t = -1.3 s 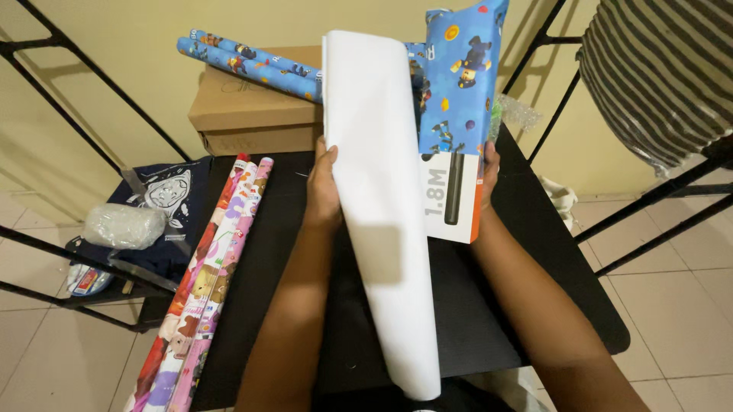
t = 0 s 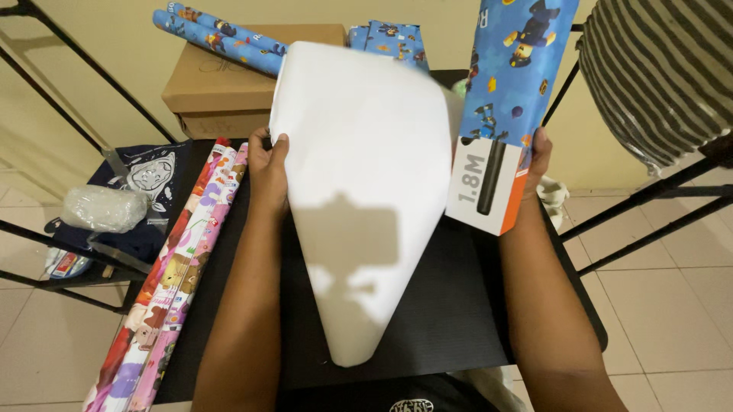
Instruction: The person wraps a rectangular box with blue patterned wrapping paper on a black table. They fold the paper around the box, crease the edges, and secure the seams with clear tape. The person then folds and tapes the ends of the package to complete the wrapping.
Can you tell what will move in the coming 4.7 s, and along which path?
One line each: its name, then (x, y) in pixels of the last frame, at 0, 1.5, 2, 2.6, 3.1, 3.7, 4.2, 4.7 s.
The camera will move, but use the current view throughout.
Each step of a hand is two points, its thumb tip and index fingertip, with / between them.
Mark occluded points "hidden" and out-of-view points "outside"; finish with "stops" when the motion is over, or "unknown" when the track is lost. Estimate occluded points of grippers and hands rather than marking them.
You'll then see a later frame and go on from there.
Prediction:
partly wrapped rectangular box: (512, 105) (391, 186) (344, 158) stops
blue wrapping paper sheet with white back: (361, 189) (342, 283) (344, 281) (341, 282) (350, 281) stops
left hand: (285, 137)/(277, 128) (293, 203)/(281, 191) (291, 201)/(277, 194) (295, 210)/(290, 195) (304, 219)/(303, 197) (342, 244)/(348, 220) (341, 238)/(346, 218) (337, 230)/(340, 213)
right hand: (545, 130)/(499, 105) (416, 219)/(430, 160) (365, 185)/(373, 131) (354, 185)/(360, 136) (360, 169)/(366, 139) (431, 187)/(451, 173) (438, 185)/(444, 185) (427, 186)/(427, 165)

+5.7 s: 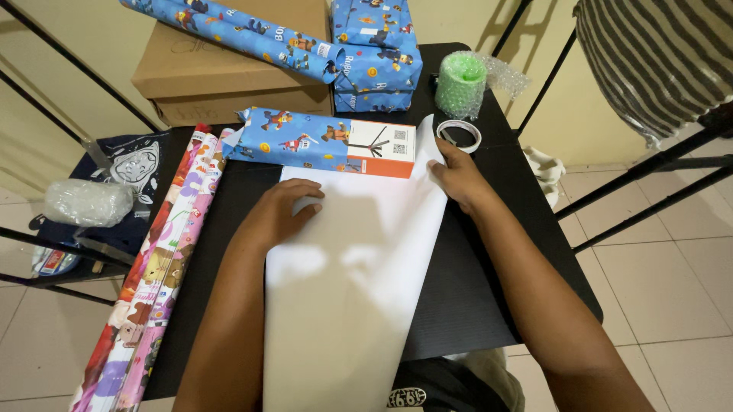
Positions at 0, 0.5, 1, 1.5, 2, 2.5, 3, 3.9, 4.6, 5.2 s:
blue wrapping paper sheet with white back: (346, 272) (345, 273) (346, 275) (346, 274) (345, 275) (347, 275) (346, 275) (351, 278) (352, 270) (362, 152)
left hand: (318, 208)/(318, 195) (311, 204)/(306, 159) (308, 194)/(300, 148) (306, 193)/(305, 152) (307, 194)/(306, 153) (311, 196)/(307, 152) (290, 184)/(289, 157) (279, 189)/(263, 184) (257, 250)/(276, 227) (243, 179)/(245, 163)
right hand: (429, 165)/(422, 142) (418, 165)/(416, 143) (436, 163)/(430, 167) (437, 162)/(435, 170) (433, 161)/(429, 164) (433, 162)/(430, 162) (435, 164)/(433, 171) (441, 174)/(455, 158) (457, 219)/(449, 198) (471, 189)/(470, 188)

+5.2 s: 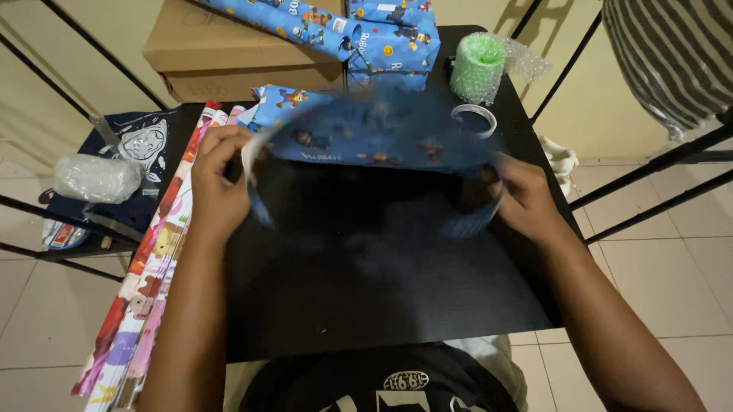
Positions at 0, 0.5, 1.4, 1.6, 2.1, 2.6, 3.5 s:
partly wrapped rectangular box: (292, 106) (292, 106) (292, 106) (292, 106) (292, 106) (292, 106) (330, 154)
blue wrapping paper sheet with white back: (376, 135) (390, 73) (389, 72) (393, 68) (400, 65) (403, 76) (398, 108)
left hand: (255, 160)/(258, 144) (281, 81)/(273, 74) (298, 92)/(289, 90) (298, 93)/(290, 92) (302, 94)/(294, 93) (331, 121)/(303, 79) (320, 135)/(312, 110)
right hand: (485, 177)/(484, 176) (491, 117)/(482, 131) (474, 94)/(467, 109) (474, 86)/(471, 100) (373, 151)/(376, 135) (371, 154)/(372, 139) (354, 194)/(359, 147)

